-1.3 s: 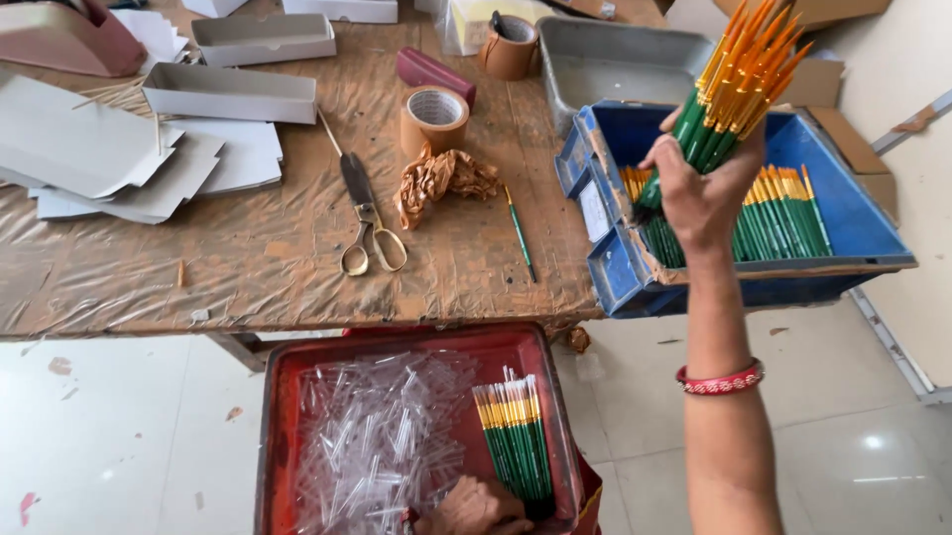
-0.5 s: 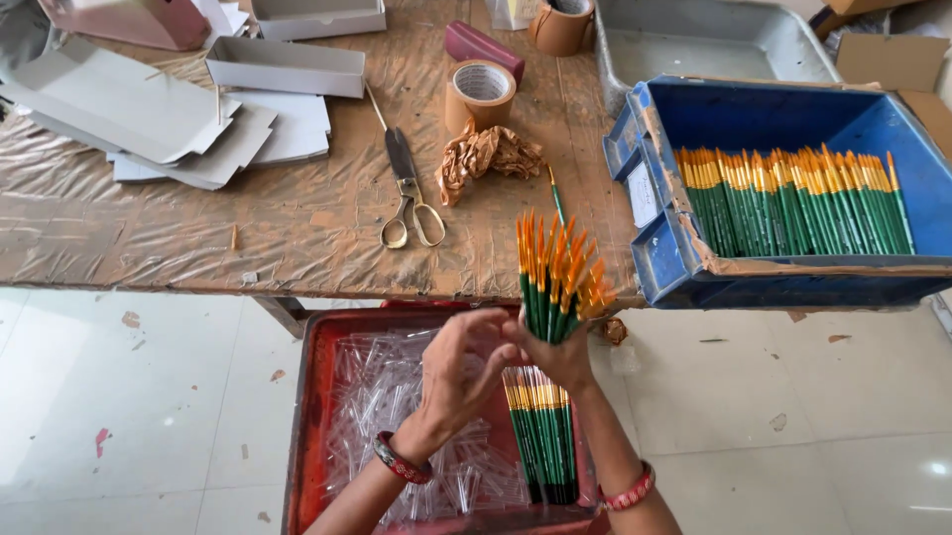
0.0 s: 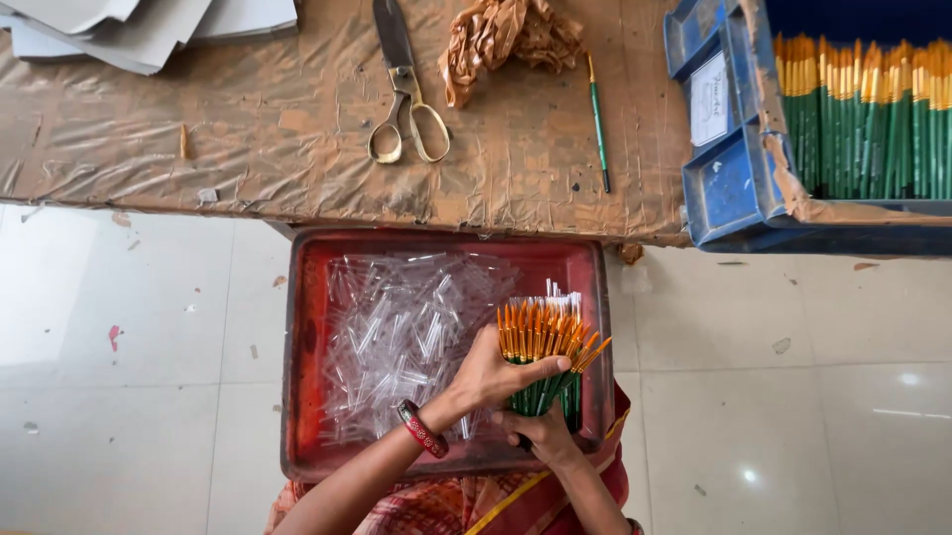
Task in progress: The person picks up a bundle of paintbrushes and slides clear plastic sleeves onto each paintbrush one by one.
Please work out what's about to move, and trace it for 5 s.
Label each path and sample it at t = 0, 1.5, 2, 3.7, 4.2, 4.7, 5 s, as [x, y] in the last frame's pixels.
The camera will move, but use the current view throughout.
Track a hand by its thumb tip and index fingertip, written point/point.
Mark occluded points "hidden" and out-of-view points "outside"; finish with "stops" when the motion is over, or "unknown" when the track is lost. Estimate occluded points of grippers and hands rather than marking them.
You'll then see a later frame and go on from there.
bundle of green paintbrushes: [541, 364] [633, 345] [630, 386] [679, 384] [630, 389] [625, 415] [597, 409]
green paintbrush: hidden [599, 311] [598, 334] [617, 338] [564, 369] [554, 378] [543, 357]
left hand: [564, 365]/[558, 343] [512, 359]/[514, 363] [521, 411]/[514, 412] [530, 414]/[518, 402] [527, 340]/[537, 337] [511, 285]/[528, 286] [527, 319]/[529, 319]
right hand: [499, 418]/[505, 392] [570, 345]/[573, 347] [571, 367]/[579, 354] [610, 379]/[613, 372] [573, 400]/[576, 389] [559, 418]/[562, 407] [555, 406]/[564, 391]

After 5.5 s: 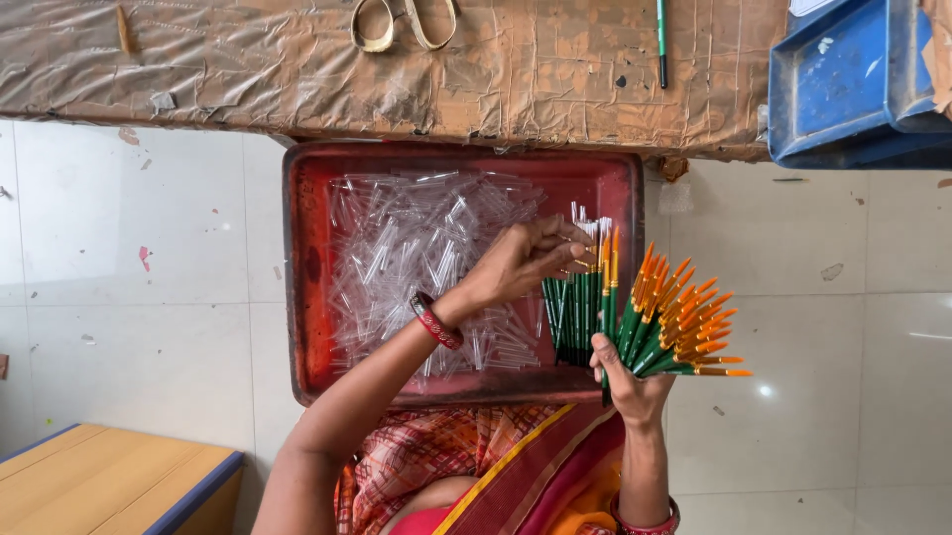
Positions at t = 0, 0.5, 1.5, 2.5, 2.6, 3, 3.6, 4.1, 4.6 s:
bundle of green paintbrushes: [665, 330] [662, 357] [672, 327] [673, 313] [681, 322] [670, 347] [624, 303] [672, 315] [672, 349]
left hand: [574, 249]/[580, 238] [573, 225]/[596, 223] [578, 250]/[590, 245] [568, 257]/[558, 247] [577, 254]/[577, 242] [570, 215]/[589, 221] [526, 298]/[526, 305] [546, 282]/[559, 274] [573, 222]/[589, 220]
right hand: [602, 334]/[610, 322] [596, 350]/[638, 309] [605, 337]/[616, 323] [611, 320]/[620, 329] [613, 326]/[618, 328] [593, 348]/[598, 338] [589, 315]/[605, 317] [605, 326]/[604, 319] [597, 346]/[601, 339]

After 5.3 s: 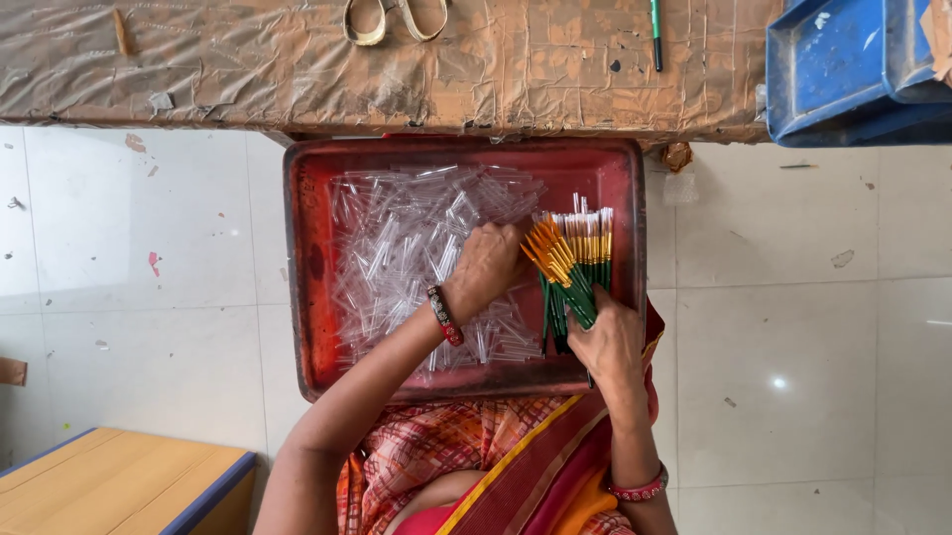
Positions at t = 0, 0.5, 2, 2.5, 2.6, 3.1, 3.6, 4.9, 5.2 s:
bundle of green paintbrushes: [567, 275] [643, 287] [647, 311] [654, 328] [630, 319] [633, 297] [661, 334] [595, 285] [645, 301]
left hand: [537, 256]/[521, 235] [523, 286]/[520, 294] [568, 247]/[569, 238] [586, 252]/[585, 259] [582, 255]/[575, 257] [543, 258]/[536, 246] [560, 212]/[578, 215] [512, 297]/[511, 303] [535, 303]/[529, 293]
right hand: [577, 306]/[589, 301] [599, 297]/[607, 301] [596, 322]/[597, 322] [589, 332]/[594, 321] [586, 325]/[593, 321] [595, 312]/[603, 321] [590, 339]/[595, 329] [575, 304]/[591, 312] [590, 313]/[590, 305]

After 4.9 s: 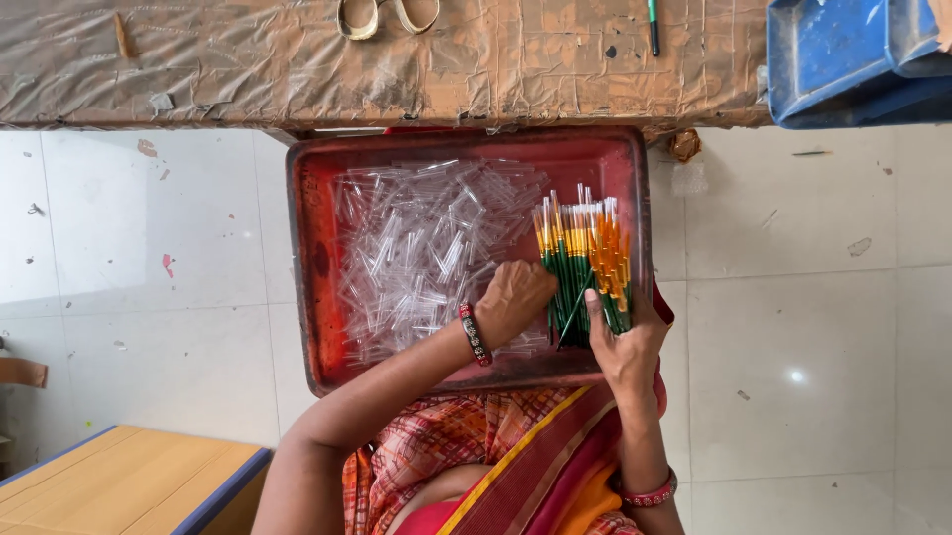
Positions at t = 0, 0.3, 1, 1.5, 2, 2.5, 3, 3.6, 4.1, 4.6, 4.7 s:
bundle of green paintbrushes: [611, 275] [663, 291] [683, 319] [675, 299] [687, 319] [596, 288] [622, 263] [706, 272] [692, 323] [650, 322] [620, 302]
left hand: [528, 288]/[526, 294] [550, 294]/[545, 284] [606, 255]/[608, 253] [595, 251]/[591, 240] [585, 213]/[609, 218] [550, 287]/[538, 290] [548, 280]/[542, 287] [549, 268]/[546, 261] [582, 197]/[606, 197] [598, 246]/[593, 239] [592, 241]/[587, 232]
right hand: [591, 295]/[608, 303] [606, 303]/[607, 296] [611, 321]/[620, 306] [624, 308]/[632, 296] [614, 329]/[621, 318] [609, 297]/[618, 303] [606, 275]/[613, 267] [660, 285]/[643, 283] [611, 325]/[615, 311] [612, 316]/[617, 315] [614, 314]/[620, 315]

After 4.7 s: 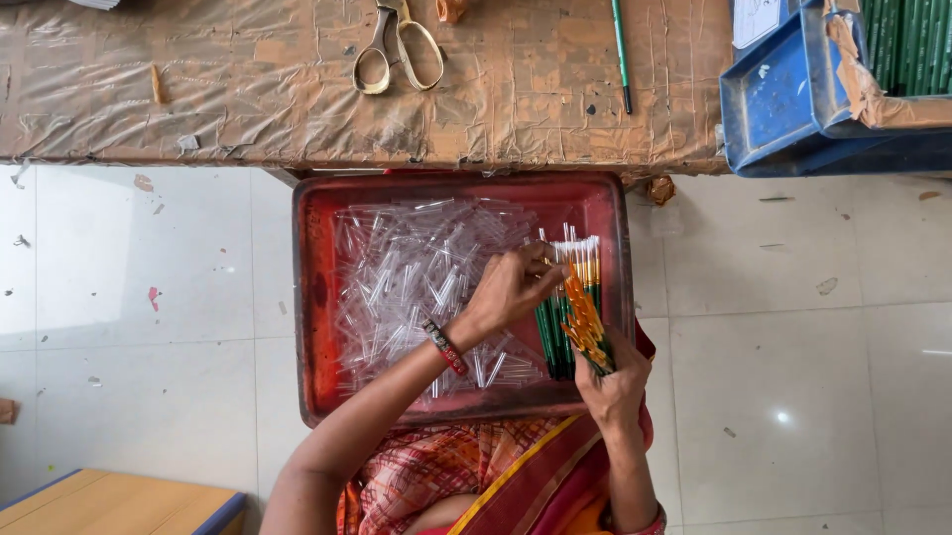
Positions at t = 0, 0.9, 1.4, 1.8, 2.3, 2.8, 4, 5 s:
bundle of green paintbrushes: [591, 327] [655, 340] [621, 311] [656, 344] [613, 330] [566, 302] [660, 351] [651, 349]
left hand: [562, 272]/[558, 264] [566, 257]/[577, 257] [554, 279]/[554, 231] [560, 243]/[577, 245] [567, 285]/[556, 282] [482, 304]/[488, 307] [567, 257]/[578, 258] [558, 250]/[575, 252]
right hand: [586, 338]/[591, 339] [589, 349]/[589, 340] [593, 326]/[597, 330] [595, 350]/[594, 340] [574, 336]/[584, 334] [579, 327]/[589, 320] [590, 358]/[593, 347] [590, 358]/[595, 357]

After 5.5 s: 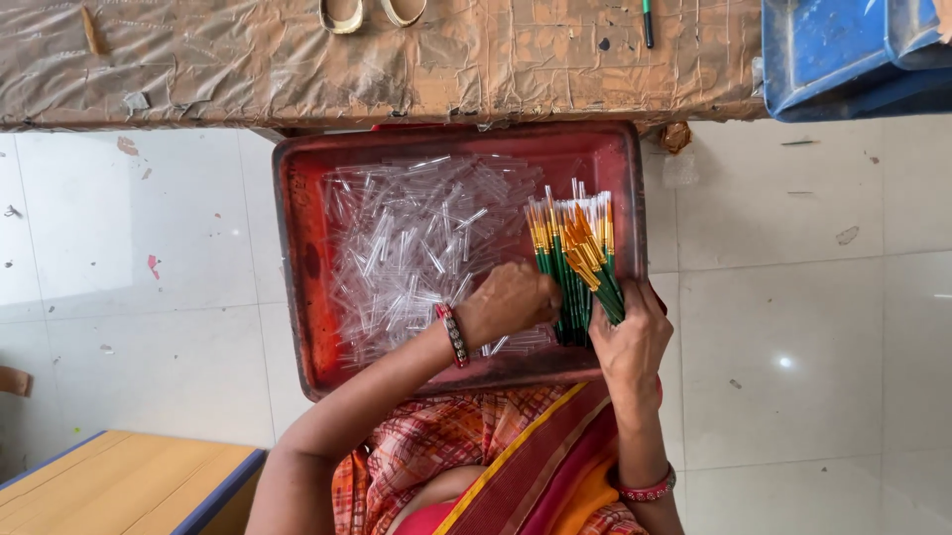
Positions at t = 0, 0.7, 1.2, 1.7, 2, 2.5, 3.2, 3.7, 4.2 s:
bundle of green paintbrushes: [598, 270] [595, 247] [615, 252] [608, 248] [632, 258] [672, 316] [647, 271] [670, 316] [629, 296]
left hand: [552, 296]/[545, 299] [544, 299]/[538, 301] [539, 296]/[531, 287] [552, 290]/[554, 282] [559, 277]/[559, 266] [561, 197]/[589, 198] [572, 231]/[565, 212] [565, 191]/[588, 192] [580, 219]/[585, 219]
right hand: [600, 290]/[611, 282] [580, 264]/[581, 273] [593, 259]/[591, 270] [574, 270]/[573, 267] [592, 278]/[585, 270] [603, 323]/[598, 314] [617, 286]/[621, 280] [602, 320]/[604, 315] [594, 308]/[609, 290]

